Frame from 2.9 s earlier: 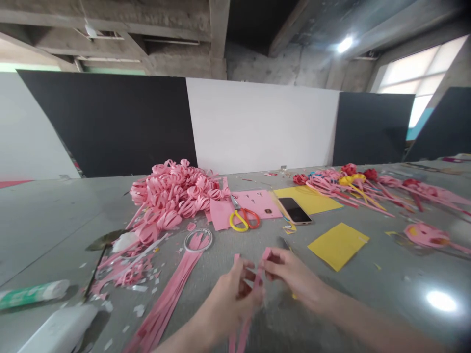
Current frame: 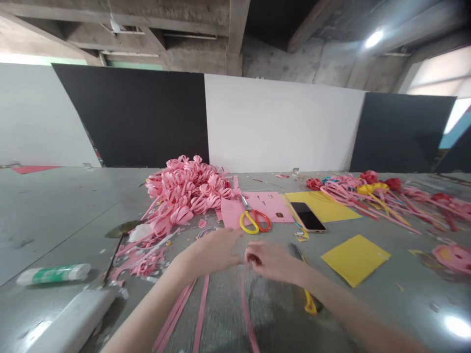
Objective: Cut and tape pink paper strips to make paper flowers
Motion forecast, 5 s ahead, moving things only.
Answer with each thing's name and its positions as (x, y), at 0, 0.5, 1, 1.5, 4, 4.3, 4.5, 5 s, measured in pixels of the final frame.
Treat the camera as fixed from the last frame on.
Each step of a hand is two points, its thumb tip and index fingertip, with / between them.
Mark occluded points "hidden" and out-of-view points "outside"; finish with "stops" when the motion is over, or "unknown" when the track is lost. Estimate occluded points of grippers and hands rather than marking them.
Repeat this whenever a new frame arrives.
white tape roll: (207, 232) (207, 232) (207, 232) (207, 232) (207, 232) (214, 231) (218, 230) (202, 194)
yellow and black utility knife: (302, 267) (302, 267) (302, 267) (302, 267) (267, 210) (265, 215) (264, 220) (217, 223)
pink paper strip: (247, 309) (249, 253) (255, 246) hidden hidden hidden hidden hidden
left hand: (244, 256)/(250, 241) (251, 232)/(251, 236) (250, 246)/(260, 242) (252, 234)/(264, 237) (178, 221)/(183, 213) unknown
right hand: (257, 262)/(249, 265) (252, 245)/(255, 241) (258, 252)/(255, 245) (256, 253)/(244, 235) (270, 216)/(265, 210) (269, 222)/(264, 215) (268, 227)/(262, 220) (225, 230)/(219, 225)

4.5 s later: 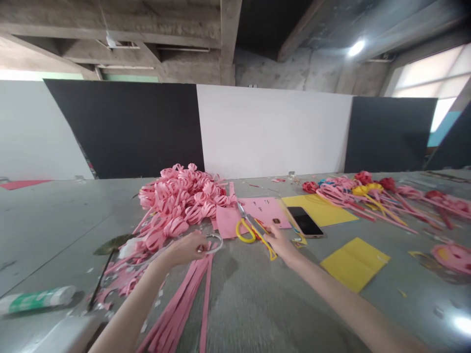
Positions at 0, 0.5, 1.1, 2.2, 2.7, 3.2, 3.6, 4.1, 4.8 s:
white tape roll: (211, 243) (191, 207) (210, 221) (265, 260) (265, 261) (266, 260) (271, 262) (278, 258) (271, 259)
yellow and black utility knife: (259, 229) (211, 235) (210, 243) stops
pink paper strip: (206, 304) (206, 304) (206, 304) (206, 304) (206, 304) (211, 301) outside (280, 345) (276, 329)
left hand: (203, 251)/(203, 253) (189, 223)/(190, 223) (204, 234)/(207, 238) (209, 250)/(212, 251) (207, 251)/(213, 251) (209, 246)/(213, 249) (264, 324)/(260, 312) (268, 314)/(278, 317) (266, 325)/(275, 301)
right hand: (266, 235)/(259, 227) (221, 241)/(215, 235) (220, 231)/(220, 209) (271, 276)/(268, 277) (271, 275)/(268, 276) (270, 276)/(268, 276) (269, 277)/(269, 276) (272, 273)/(268, 264) (272, 272)/(263, 263)

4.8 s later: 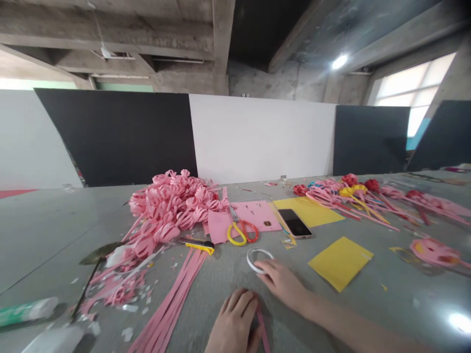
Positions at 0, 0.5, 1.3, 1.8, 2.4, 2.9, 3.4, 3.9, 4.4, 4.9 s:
white tape roll: (260, 260) (257, 266) (276, 259) (273, 264) (270, 267) (268, 266) (272, 263) (269, 254) (265, 261) (265, 261)
pink paper strip: (263, 329) (258, 323) (260, 331) (264, 352) outside (264, 351) (254, 320) (253, 313) stops
small white tape piece: hidden hidden hidden (254, 288) (254, 293) (254, 285) (253, 277) (253, 270) hidden hidden
left hand: (255, 326)/(264, 302) (242, 301)/(248, 274) (251, 317)/(259, 297) (254, 330)/(262, 317) (255, 329)/(263, 319) (252, 322)/(262, 311) (248, 269)/(252, 273) (246, 269)/(251, 277) (245, 273)/(249, 278) (239, 257)/(234, 269)
right hand: (261, 273)/(253, 265) (261, 285)/(253, 279) (267, 268)/(264, 274) (259, 279)/(259, 287) (259, 284)/(260, 293) (257, 285)/(259, 294) (257, 264)/(255, 272) (258, 257)/(253, 261) (255, 273)/(256, 280) (259, 275)/(257, 280)

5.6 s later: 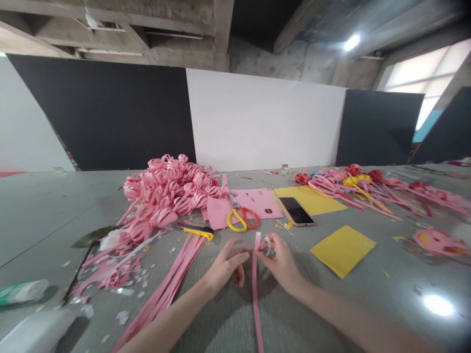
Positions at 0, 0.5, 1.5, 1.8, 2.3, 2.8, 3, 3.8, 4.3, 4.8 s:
pink paper strip: (255, 294) (245, 254) (263, 310) (252, 303) (253, 302) (252, 305) (247, 306) (248, 307) (249, 307) (243, 308)
small white tape piece: (266, 247) (267, 249) (252, 268) (256, 250) (251, 246) (251, 253) (250, 255) (261, 257) stops
left hand: (248, 253)/(247, 243) (240, 255)/(244, 240) (249, 248)/(249, 257) (247, 249)/(247, 256) (247, 249)/(247, 261) (248, 255)/(251, 262) (247, 258)/(252, 263) (247, 260)/(252, 264) (248, 256)/(251, 263) (248, 257)/(251, 256)
right hand: (258, 251)/(264, 245) (268, 238)/(269, 242) (248, 278)/(253, 274) (260, 246)/(256, 252) (258, 249)/(249, 248) (254, 253)/(246, 239) (253, 254)/(248, 235) (255, 256)/(247, 240) (255, 257)/(251, 257) (255, 256)/(254, 259)

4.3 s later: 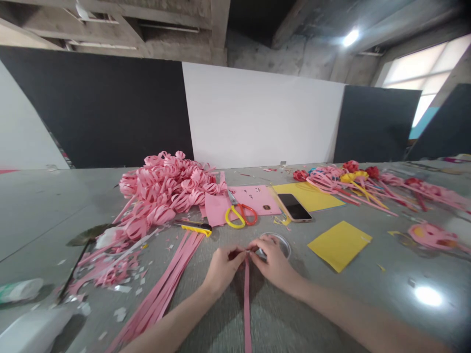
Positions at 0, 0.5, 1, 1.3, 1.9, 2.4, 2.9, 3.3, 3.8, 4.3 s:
pink paper strip: (247, 302) (241, 303) (241, 303) (227, 299) (242, 299) (240, 285) (253, 281) (253, 287) (259, 247) (262, 223)
small white tape piece: (260, 252) (261, 253) (260, 258) (260, 267) (250, 257) (263, 246) (262, 245) (261, 245) (260, 244) (246, 263)
left hand: (246, 252)/(249, 258) (246, 253)/(249, 252) (246, 254)/(247, 263) (234, 238)/(231, 250) (243, 243)/(241, 253) (238, 241)/(244, 252) (244, 265)/(252, 255) (249, 264)/(255, 259) (244, 250)/(250, 252) (251, 223)/(255, 222)
right hand: (253, 253)/(249, 253) (252, 252)/(251, 254) (253, 256)/(252, 262) (254, 261)/(253, 268) (247, 269)/(251, 262) (254, 247)/(261, 245) (258, 239)/(259, 245) (258, 239)/(260, 245) (263, 251)/(256, 246) (256, 267)/(247, 263)

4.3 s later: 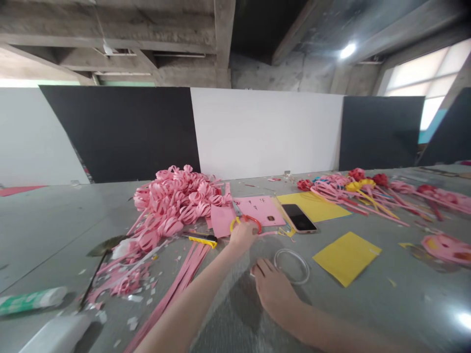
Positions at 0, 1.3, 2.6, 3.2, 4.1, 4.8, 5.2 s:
pink paper strip: (266, 234) (250, 241) stops
pink paper strip: hidden hidden (244, 322) (255, 322) (259, 323) stops
small white tape piece: (252, 275) (253, 274) (253, 274) (254, 264) (252, 279) stops
left hand: (256, 234)/(260, 233) (208, 261)/(211, 255) (235, 299)/(247, 298) (252, 324)/(261, 309) (255, 322)/(263, 297) (252, 320)/(263, 300) (252, 320)/(262, 301)
right hand: (262, 279)/(253, 274) (262, 279)/(252, 278) (261, 279)/(253, 279) (259, 264)/(252, 267) (253, 279)/(254, 266) stops

